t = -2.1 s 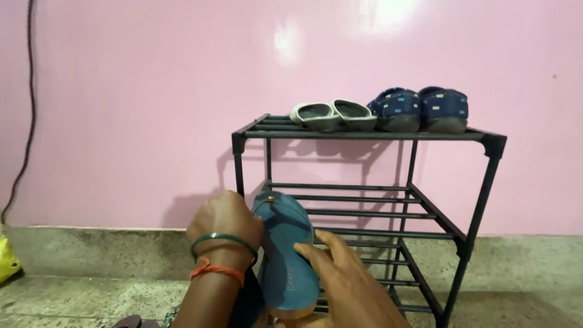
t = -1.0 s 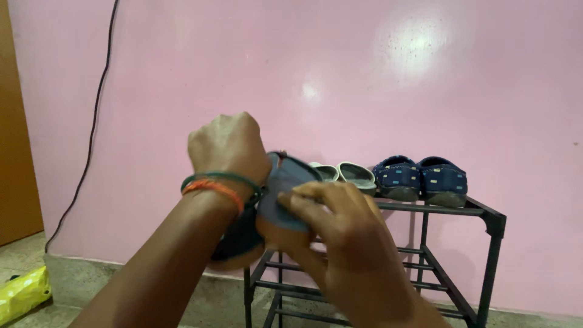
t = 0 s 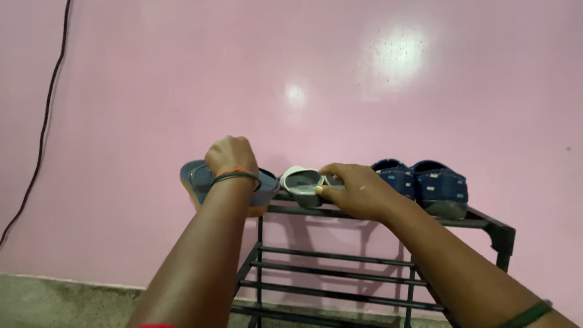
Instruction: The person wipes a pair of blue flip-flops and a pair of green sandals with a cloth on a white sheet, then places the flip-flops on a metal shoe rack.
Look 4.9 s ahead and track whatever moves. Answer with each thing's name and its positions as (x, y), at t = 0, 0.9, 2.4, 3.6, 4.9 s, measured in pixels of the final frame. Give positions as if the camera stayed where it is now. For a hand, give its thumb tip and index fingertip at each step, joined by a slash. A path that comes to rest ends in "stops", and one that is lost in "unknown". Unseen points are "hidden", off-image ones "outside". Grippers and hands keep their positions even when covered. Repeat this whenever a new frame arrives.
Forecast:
blue flip-flop: (202, 180) (248, 193) (248, 175) (245, 176) (246, 164)
blue flip-flop: (261, 189) (279, 178) (279, 178) (274, 182) (276, 174)
left hand: (243, 161)/(242, 158) (257, 177)/(248, 176) (236, 192)/(249, 188) (269, 201)/(253, 183) (254, 180)/(255, 180)
right hand: (317, 191)/(320, 175) (280, 205)/(283, 193) (288, 198)/(286, 193) (304, 192)/(302, 176) (274, 201)/(274, 190)

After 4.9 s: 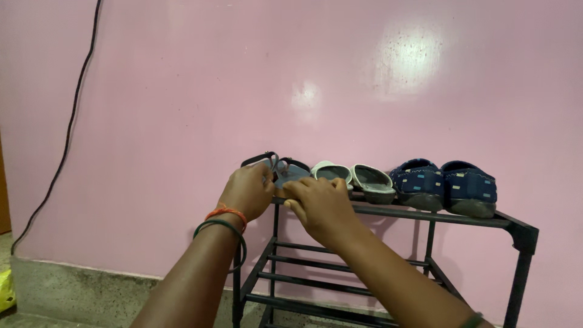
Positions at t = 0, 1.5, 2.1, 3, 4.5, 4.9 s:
blue flip-flop: (260, 164) (187, 308) stops
left hand: (268, 180)/(268, 180) outside outside outside outside outside
right hand: (289, 203)/(288, 191) outside outside outside outside outside

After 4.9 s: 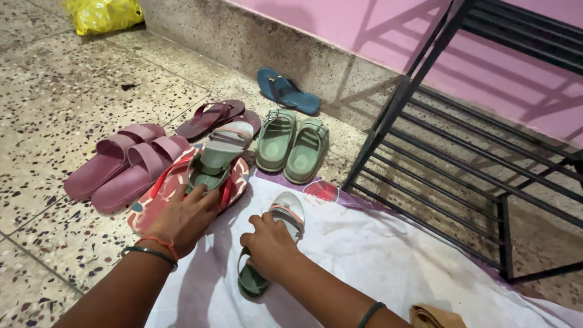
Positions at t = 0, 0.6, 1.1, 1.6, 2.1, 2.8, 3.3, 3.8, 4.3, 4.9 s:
green sandal with pink stripe: (219, 158) (219, 153) (308, 164) (367, 281) (360, 246) (337, 243) stops
green sandal with pink stripe: (271, 244) (273, 246) (348, 272) (379, 301) (387, 287) (388, 275) (429, 303) (427, 298) (422, 288) (424, 280)
tan cloth: (437, 317) (437, 317) (437, 317) (437, 317) (437, 317) outside outside (506, 310) (423, 278) (427, 290)
left hand: (203, 219)/(215, 206) (230, 175)/(219, 174) (308, 164)/(308, 164) (373, 267)/(378, 257) (352, 285)/(358, 278) (361, 306)/(362, 298) outside/(422, 327) outside/(405, 284) outside/(405, 291) outside/(406, 280)
right hand: (251, 264)/(246, 248) (259, 247)/(257, 242) (344, 250)/(336, 242) (399, 289)/(396, 278) outside/(463, 322) outside outside/(516, 316) (513, 303)/(495, 290) (422, 308)/(408, 276) (439, 315)/(420, 298)

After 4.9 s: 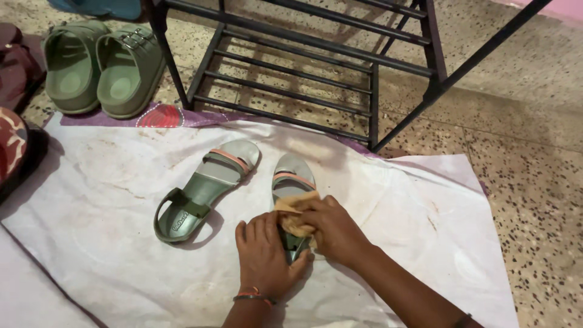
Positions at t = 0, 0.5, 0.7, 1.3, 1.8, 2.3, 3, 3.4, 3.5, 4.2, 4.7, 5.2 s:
tan cloth: (297, 214) (324, 167) (312, 165) (314, 183) (285, 162) (322, 187) (304, 159) (321, 173) (322, 178) (304, 194) stops
left hand: (310, 253)/(275, 212) (309, 249)/(274, 208) (304, 220)/(274, 201) (300, 217)/(279, 176) (296, 219)/(279, 182) (290, 217)/(278, 186) (289, 217)/(278, 187) (289, 216)/(277, 185) (289, 216)/(277, 185) (284, 216)/(269, 184) stops
right hand: (317, 233)/(297, 223) (339, 178)/(324, 166) (326, 169)/(308, 155) (326, 207)/(313, 182) (303, 189)/(283, 158) (328, 198)/(325, 189) (314, 182)/(294, 164) (327, 197)/(312, 178) (330, 205)/(320, 188) (311, 237)/(288, 208) stops

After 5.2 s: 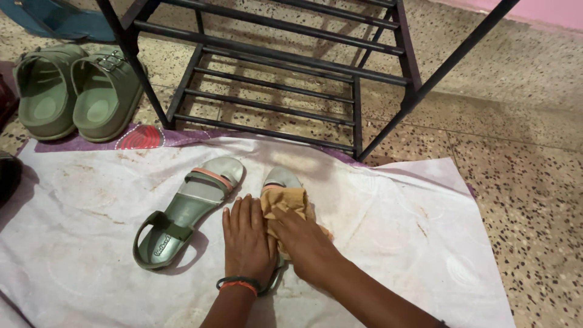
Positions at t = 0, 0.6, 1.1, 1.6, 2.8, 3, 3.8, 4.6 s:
tan cloth: (286, 206) (289, 212) (293, 227) (280, 240) (299, 214) (284, 205) (318, 254) (268, 242)
left hand: (270, 232)/(254, 199) (270, 232)/(255, 198) (270, 235)/(261, 206) (240, 255)/(238, 229) (259, 231)/(267, 230) (248, 229)/(264, 224) (214, 225)/(245, 220) (218, 228)/(255, 227)
right hand: (296, 249)/(272, 224) (298, 252)/(271, 229) (297, 252)/(282, 239) (289, 254)/(285, 239) (305, 227)/(305, 211) (282, 221)/(278, 199) (304, 262)/(292, 248) (288, 260)/(257, 252)

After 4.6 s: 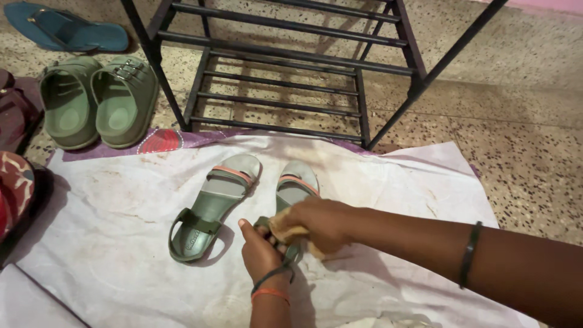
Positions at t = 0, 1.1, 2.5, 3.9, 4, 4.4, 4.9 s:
green sandal with pink stripe: (291, 208) (293, 210) (298, 223) (300, 207) (300, 205) (308, 208) (305, 182)
tan cloth: (291, 230) (289, 217) (314, 166) (361, 230) (369, 209) (378, 199) (345, 193)
left hand: (240, 222)/(274, 220) (264, 232)/(263, 240) (271, 232)/(270, 221) (298, 257)/(308, 250) (298, 258)/(308, 251) (323, 243)/(320, 237) (327, 198)/(334, 194)
right hand: (312, 245)/(282, 240) (310, 244)/(280, 225) (315, 164)/(310, 167) (353, 218)/(343, 219) (363, 199)/(353, 199) (375, 187)/(364, 181) (353, 205)/(340, 180)

